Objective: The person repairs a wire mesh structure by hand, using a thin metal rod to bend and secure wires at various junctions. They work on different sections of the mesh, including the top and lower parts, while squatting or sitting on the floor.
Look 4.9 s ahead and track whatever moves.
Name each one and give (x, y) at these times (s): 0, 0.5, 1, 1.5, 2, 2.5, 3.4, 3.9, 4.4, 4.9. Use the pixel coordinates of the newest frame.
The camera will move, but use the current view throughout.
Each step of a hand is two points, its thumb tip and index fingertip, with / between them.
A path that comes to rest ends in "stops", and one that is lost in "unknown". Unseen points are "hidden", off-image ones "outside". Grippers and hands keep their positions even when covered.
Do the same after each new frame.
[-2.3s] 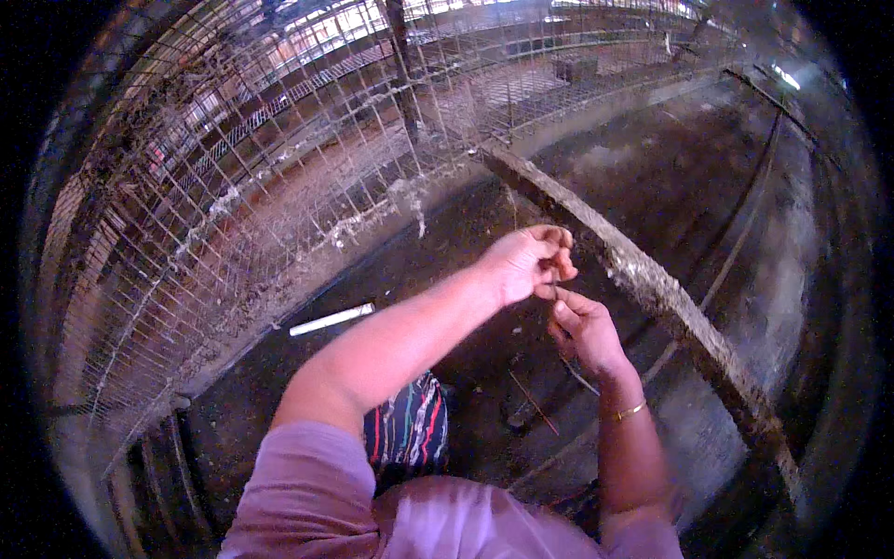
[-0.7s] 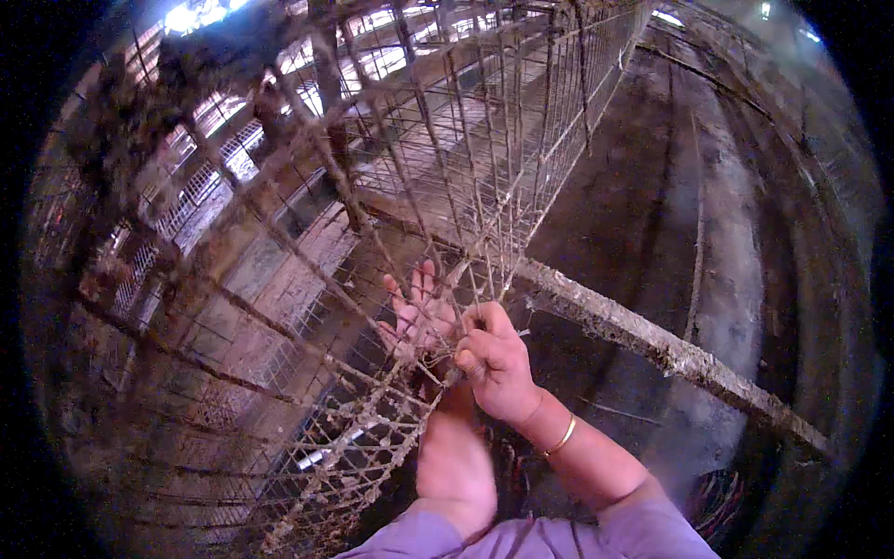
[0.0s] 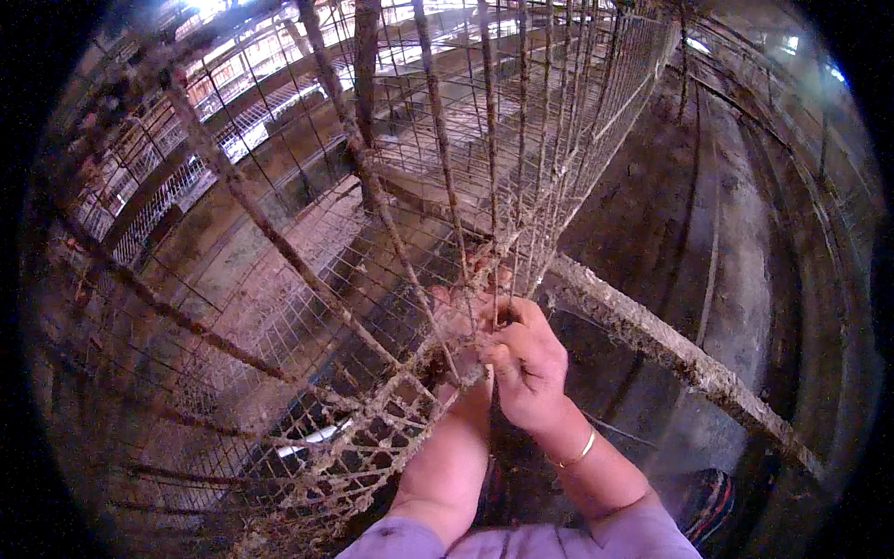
left hand: (441, 300)/(479, 274) (441, 272)/(480, 253) (493, 287)/(492, 261) (433, 284)/(454, 255) (429, 274)/(449, 243) (431, 293)/(435, 279) (454, 289)/(455, 280) (486, 310)/(490, 307) (504, 328)/(515, 328) (530, 310)/(534, 313)
right hand: (494, 341)/(497, 348) (572, 262)/(556, 276) (554, 275)/(545, 272) (551, 280)/(539, 276) (561, 337)/(554, 350) (508, 314)/(503, 307) (468, 302)/(468, 284) (518, 318)/(510, 300) (544, 338)/(537, 347) (556, 312)/(550, 324)

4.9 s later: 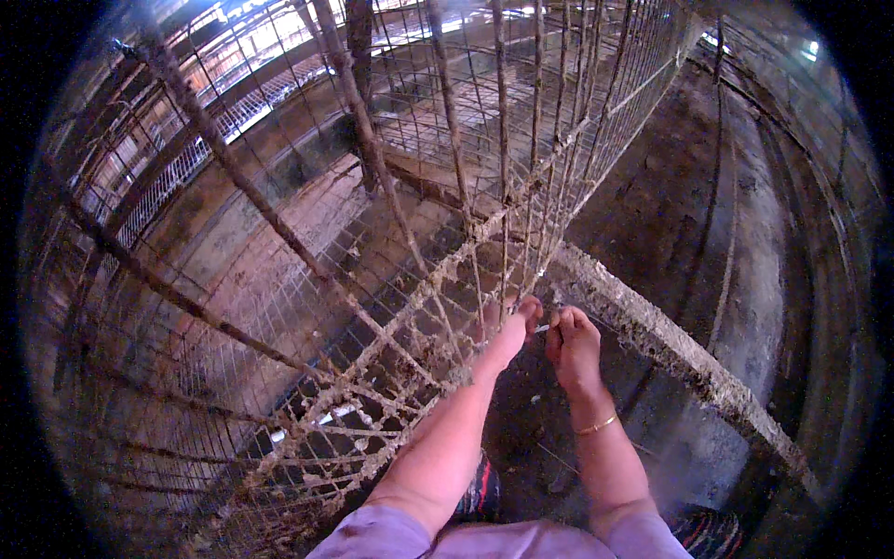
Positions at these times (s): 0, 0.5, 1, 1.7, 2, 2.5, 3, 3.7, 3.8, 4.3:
left hand: (534, 307)/(538, 311) (457, 286)/(459, 290) (447, 267)/(451, 257) (462, 260)/(468, 243) (468, 250)/(476, 235) (456, 256)/(472, 241) (477, 252)/(478, 232) (468, 260)/(464, 241) (467, 262)/(463, 243) (456, 275)/(446, 256)
right hand: (561, 311)/(555, 323) (508, 306)/(506, 304) (514, 336)/(511, 339) (515, 346)/(512, 347) (530, 338)/(526, 343) (536, 313)/(535, 304) (518, 299)/(520, 283) (500, 280)/(486, 267) (505, 280)/(484, 268) (490, 265)/(481, 273)

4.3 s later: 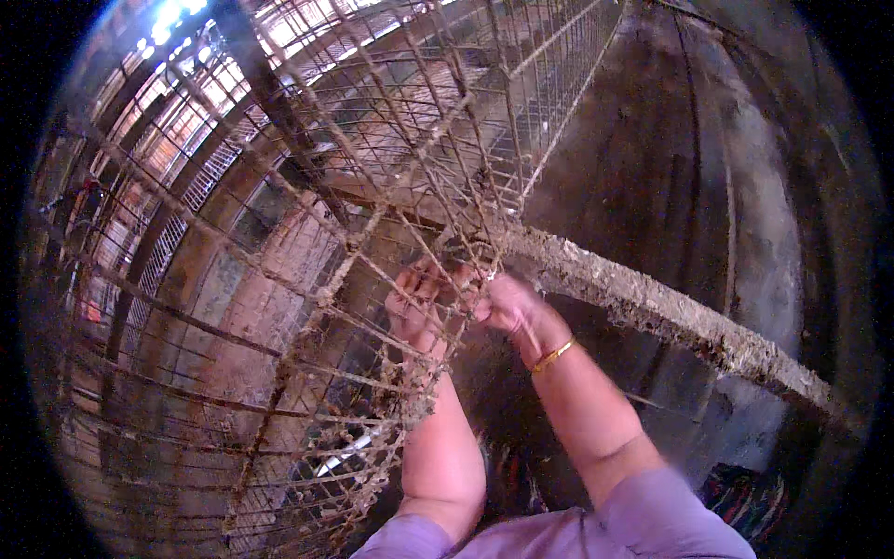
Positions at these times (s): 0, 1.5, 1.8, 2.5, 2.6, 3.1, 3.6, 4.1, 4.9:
bent metal hook rod: hidden (549, 343) (515, 330) (522, 322) (512, 317) (522, 328) (581, 337) (639, 371) (639, 371)
bundle of thin tie wires: hidden hidden hidden hidden hidden hidden hidden (531, 313) (576, 335)
left hand: (431, 285)/(419, 266) (436, 254)/(423, 245) (422, 256)/(416, 245) (433, 262)/(432, 252) (434, 263)/(433, 253) (439, 271)/(439, 262) (471, 295)/(477, 291) (517, 315)/(523, 315) (543, 326)/(547, 329)
right hand: (465, 265)/(455, 276) (556, 351)/(559, 344) (513, 329)/(525, 329) (522, 323)/(537, 328) (512, 317)/(530, 323) (521, 326)/(536, 334) (587, 338)/(599, 347) (554, 338)/(546, 316) (604, 344)/(603, 355)

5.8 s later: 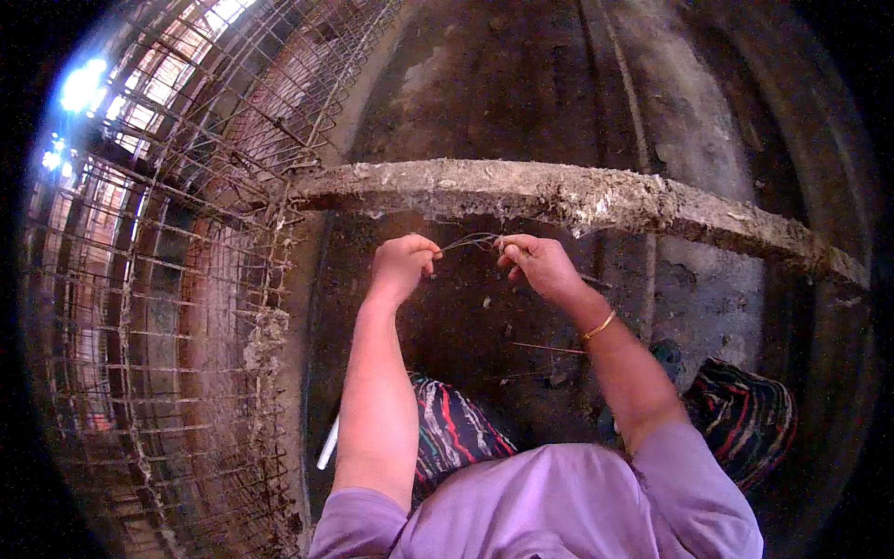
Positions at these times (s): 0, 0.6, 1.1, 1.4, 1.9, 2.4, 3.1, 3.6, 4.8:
bundle of thin tie wires: (469, 242) (484, 251) (482, 256) (482, 253) (483, 257) (480, 260) (488, 266) (493, 253) (494, 222)
left hand: (427, 254)/(435, 257) (469, 249)/(473, 260) (474, 246)/(479, 252) (473, 245)/(478, 246) (474, 244)/(478, 243) (478, 249)/(485, 238) (485, 253)/(493, 253) (481, 249)/(488, 257) (462, 239)/(463, 242)
right hand: (508, 248)/(502, 234) (489, 240)/(483, 253) (483, 264)/(484, 278) (486, 255)/(488, 270) (488, 247)/(491, 250) (483, 250)/(490, 255) (485, 258)/(490, 261) (500, 252)/(503, 260) (515, 264)/(513, 273)

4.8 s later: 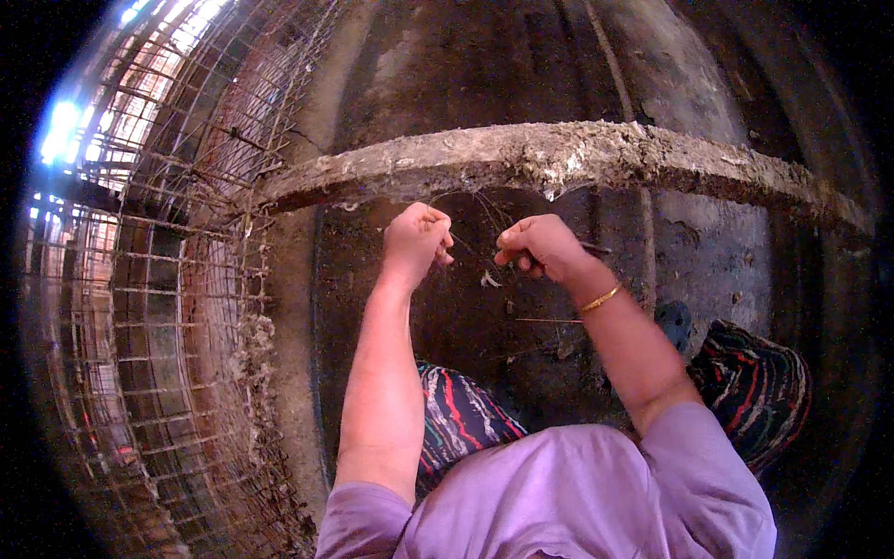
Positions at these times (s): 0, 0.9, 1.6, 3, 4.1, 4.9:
bundle of thin tie wires: (478, 200) (466, 199) (470, 194) (448, 224) (464, 241) (461, 244)
left hand: (446, 221)/(447, 224) (440, 230)/(446, 237) (446, 203)/(456, 221) (409, 189)/(427, 191) (407, 186)/(434, 205) (410, 192)/(444, 198)
right hand: (505, 241)/(504, 250) (542, 216)/(534, 207) (583, 198)/(583, 193) (486, 247)/(497, 249) (482, 273)/(494, 279) (474, 265)/(483, 275)

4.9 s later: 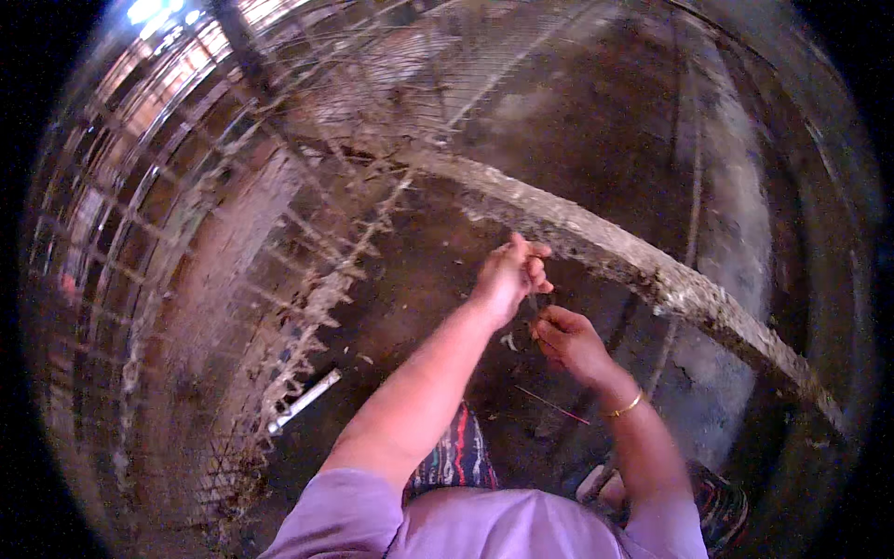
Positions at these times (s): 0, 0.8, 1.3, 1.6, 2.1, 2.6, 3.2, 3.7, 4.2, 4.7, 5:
bundle of thin tie wires: (536, 299) (500, 294) (529, 268) (482, 305) (505, 286) (519, 275) (529, 301) (569, 291) (570, 284) (526, 301) (436, 250)
left hand: (518, 233)/(540, 254) (473, 234)/(469, 239) (481, 227)/(467, 242) (471, 236)/(474, 235) (487, 237)/(486, 238) (481, 215)/(491, 226) (524, 301)/(524, 310) (566, 274)/(574, 282) (568, 254)/(577, 263) (534, 266)/(534, 284) (414, 234)/(423, 234)
right hand: (539, 321)/(541, 333) (535, 307)/(537, 315) (574, 290)/(569, 312) (491, 335)/(490, 345) (518, 325)/(519, 329) (544, 295)/(539, 316) (540, 318)/(541, 317) (574, 301)/(577, 300) (580, 287)/(571, 290) (531, 302)/(535, 316) (453, 251)/(453, 257)

